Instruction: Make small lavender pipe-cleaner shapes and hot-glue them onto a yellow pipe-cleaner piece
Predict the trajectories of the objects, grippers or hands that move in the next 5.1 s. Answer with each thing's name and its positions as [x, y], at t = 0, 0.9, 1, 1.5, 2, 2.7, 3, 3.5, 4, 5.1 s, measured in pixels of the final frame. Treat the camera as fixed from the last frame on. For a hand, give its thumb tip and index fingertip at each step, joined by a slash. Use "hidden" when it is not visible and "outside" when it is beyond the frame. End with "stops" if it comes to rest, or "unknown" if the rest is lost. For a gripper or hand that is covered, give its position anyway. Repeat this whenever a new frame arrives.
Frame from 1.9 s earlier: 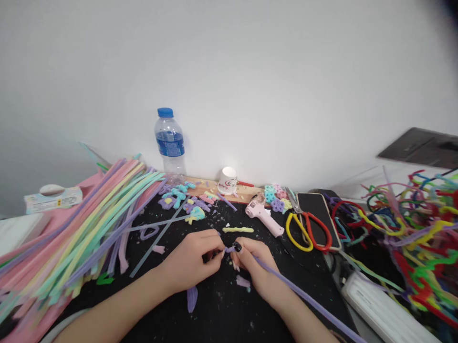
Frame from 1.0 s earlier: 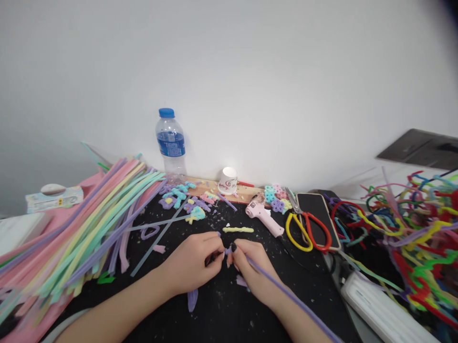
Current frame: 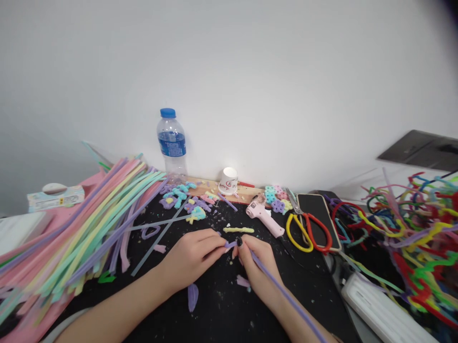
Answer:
left hand: [223, 247]/[229, 247] [226, 245]/[230, 241] [226, 245]/[230, 244] [222, 246]/[231, 246] [226, 246]/[229, 246] [223, 249]/[231, 251] [222, 250]/[231, 254] [222, 239]/[226, 241] [218, 226]/[210, 249] [213, 220]/[218, 227]
right hand: [239, 242]/[237, 261] [243, 237]/[240, 257] [241, 239]/[238, 259] [240, 240]/[237, 261] [241, 240]/[238, 262] [239, 241]/[236, 263] [238, 242]/[237, 261] [244, 237]/[247, 253] [247, 236]/[248, 249] [250, 235]/[251, 248]

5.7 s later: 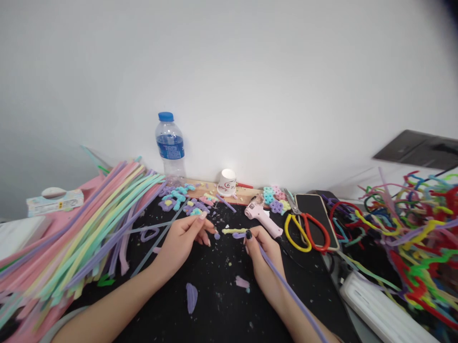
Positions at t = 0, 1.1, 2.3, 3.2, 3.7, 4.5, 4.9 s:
long lavender pipe cleaner: [283, 281] [275, 282] [271, 281] [264, 286] [260, 284] stops
left hand: [207, 215]/[213, 230] [209, 219]/[198, 242] [210, 221]/[200, 242] [228, 244]/[234, 240] [234, 247]/[241, 252] [233, 250]/[239, 255] [231, 246]/[233, 253]
right hand: [248, 235]/[249, 248] [246, 238]/[245, 250] [249, 239]/[243, 242] [240, 247]/[235, 249] [242, 246]/[239, 250] [241, 248]/[239, 254] [238, 249]/[232, 252]

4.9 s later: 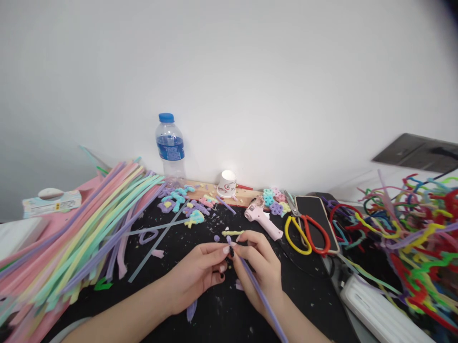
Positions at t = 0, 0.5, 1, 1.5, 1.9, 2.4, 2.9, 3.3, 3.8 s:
long lavender pipe cleaner: [258, 289] [258, 282] [255, 285] [274, 273] [257, 288] [246, 286] [240, 284] [239, 285] [232, 278]
left hand: [231, 249]/[234, 256] [226, 240]/[229, 246] [227, 242]/[227, 244] [227, 244]/[227, 250] [226, 243]/[219, 246] [225, 238]/[224, 239] [227, 242]/[231, 237] [227, 240]/[230, 240] [219, 229]/[225, 234]
right hand: [239, 252]/[233, 255] [240, 251]/[235, 249] [231, 253]/[227, 266] [229, 253]/[220, 282] [227, 256]/[222, 282] [230, 262]/[227, 285] [228, 262]/[227, 281] [226, 262]/[226, 279] [240, 246]/[234, 245]

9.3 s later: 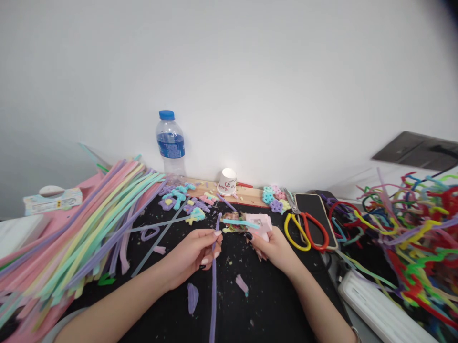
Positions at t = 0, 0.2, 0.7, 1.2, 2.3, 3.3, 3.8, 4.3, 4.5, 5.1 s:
long lavender pipe cleaner: [215, 278] [214, 278] [213, 278] [213, 279] [202, 284] [201, 284] [198, 286] [184, 284] [183, 282] [189, 281]
pink hot glue gun: [258, 224] [259, 224] [260, 223] [261, 222] [263, 211] stops
right hand: [250, 236]/[260, 250] [250, 237]/[259, 250] [250, 235]/[261, 252] [250, 233]/[258, 246] [267, 222]/[268, 206] [239, 238]/[232, 237] [240, 237]/[234, 238] [239, 235]/[233, 240] [241, 236]/[232, 238] [240, 243]/[227, 237]

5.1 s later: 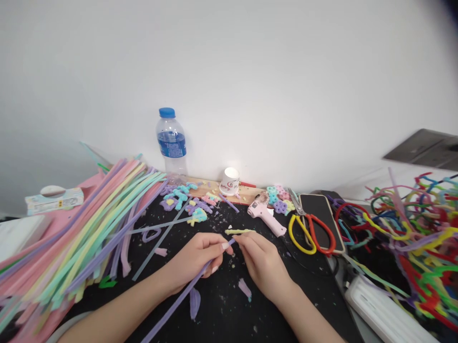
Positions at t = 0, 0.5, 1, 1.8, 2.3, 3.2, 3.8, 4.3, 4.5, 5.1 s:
long lavender pipe cleaner: [190, 287] [186, 289] [186, 289] [187, 295] [188, 296] [189, 295] [188, 295] [242, 284] [240, 285] [294, 280]
left hand: [229, 244]/[233, 255] [230, 245]/[232, 256] [231, 245]/[233, 259] [234, 255]/[234, 268] [234, 255]/[234, 270] [233, 255]/[233, 266] [235, 253]/[235, 267] [231, 237]/[228, 246] [231, 241]/[225, 246] [208, 212]/[207, 224]
right hand: [243, 247]/[230, 241] [248, 238]/[236, 240] [250, 234]/[239, 236] [242, 242]/[241, 265] [239, 245]/[242, 265] [238, 244]/[237, 264] [239, 244]/[242, 264] [235, 253]/[243, 262] [226, 269]/[236, 266] [251, 236]/[254, 256]

